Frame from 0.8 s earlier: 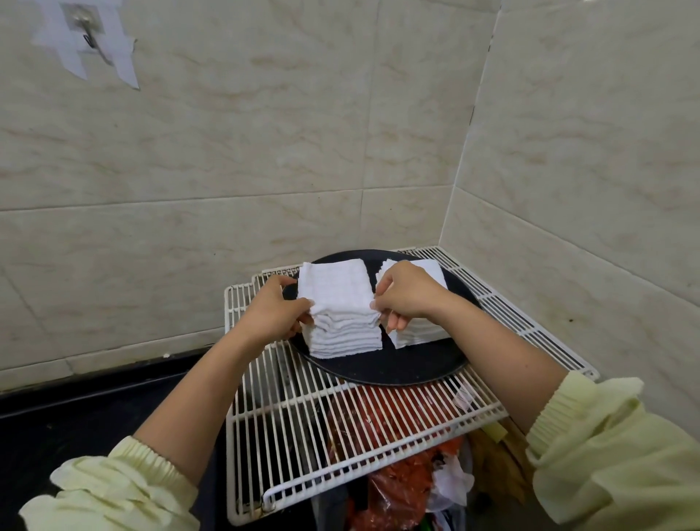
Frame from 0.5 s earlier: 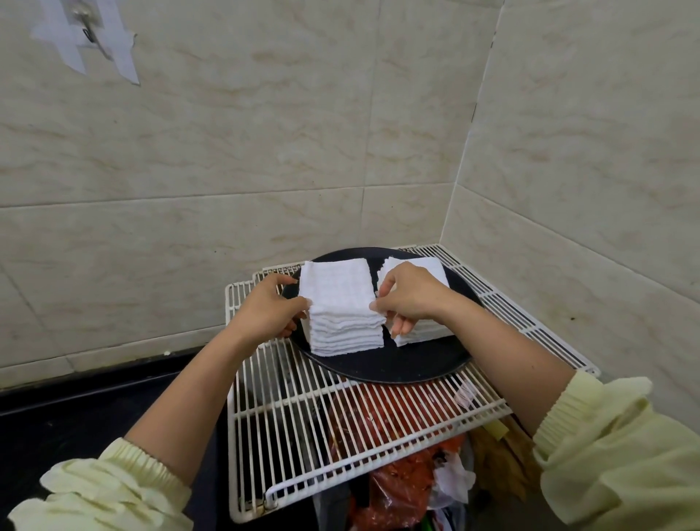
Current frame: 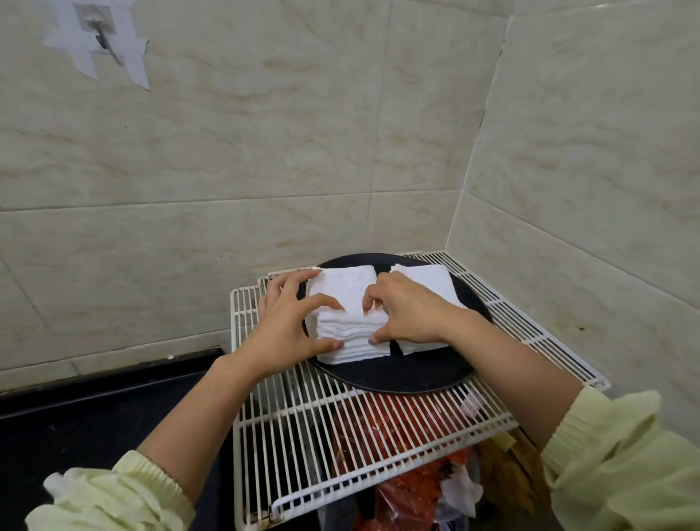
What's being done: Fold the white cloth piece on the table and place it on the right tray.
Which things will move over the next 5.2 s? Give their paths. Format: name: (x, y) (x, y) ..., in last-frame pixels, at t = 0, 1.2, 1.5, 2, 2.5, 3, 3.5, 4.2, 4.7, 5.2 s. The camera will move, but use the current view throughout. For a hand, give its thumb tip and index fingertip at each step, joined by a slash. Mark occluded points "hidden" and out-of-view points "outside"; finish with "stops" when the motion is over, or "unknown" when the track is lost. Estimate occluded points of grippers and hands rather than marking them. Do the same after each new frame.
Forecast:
left hand: (345, 344)/(345, 309) (331, 342)/(338, 312) (333, 339)/(338, 317) (334, 342)/(340, 319) (331, 303)/(333, 275) (329, 277)/(299, 259) (325, 286)/(309, 289) (384, 250)/(383, 252) (417, 282)/(380, 288) (430, 285)/(399, 263)
right hand: (367, 339)/(365, 309) (363, 334)/(361, 315) (363, 331)/(362, 316) (368, 338)/(365, 318) (353, 303)/(350, 279) (349, 270)/(364, 258) (362, 279)/(361, 293) (435, 233)/(423, 248) (464, 275)/(442, 277) (465, 284)/(463, 281)

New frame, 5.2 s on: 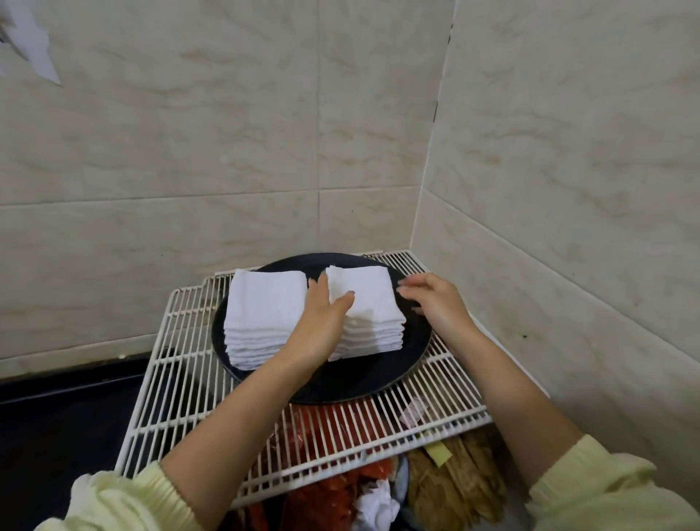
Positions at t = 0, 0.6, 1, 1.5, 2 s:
left hand: (349, 288)/(326, 263) (360, 326)/(363, 297) (353, 315)/(359, 296) (344, 324)/(352, 310) (347, 303)/(341, 273)
right hand: (398, 286)/(399, 284) (393, 299)/(402, 311) (397, 293)/(401, 302) (397, 312)/(406, 329) (370, 292)/(372, 269)

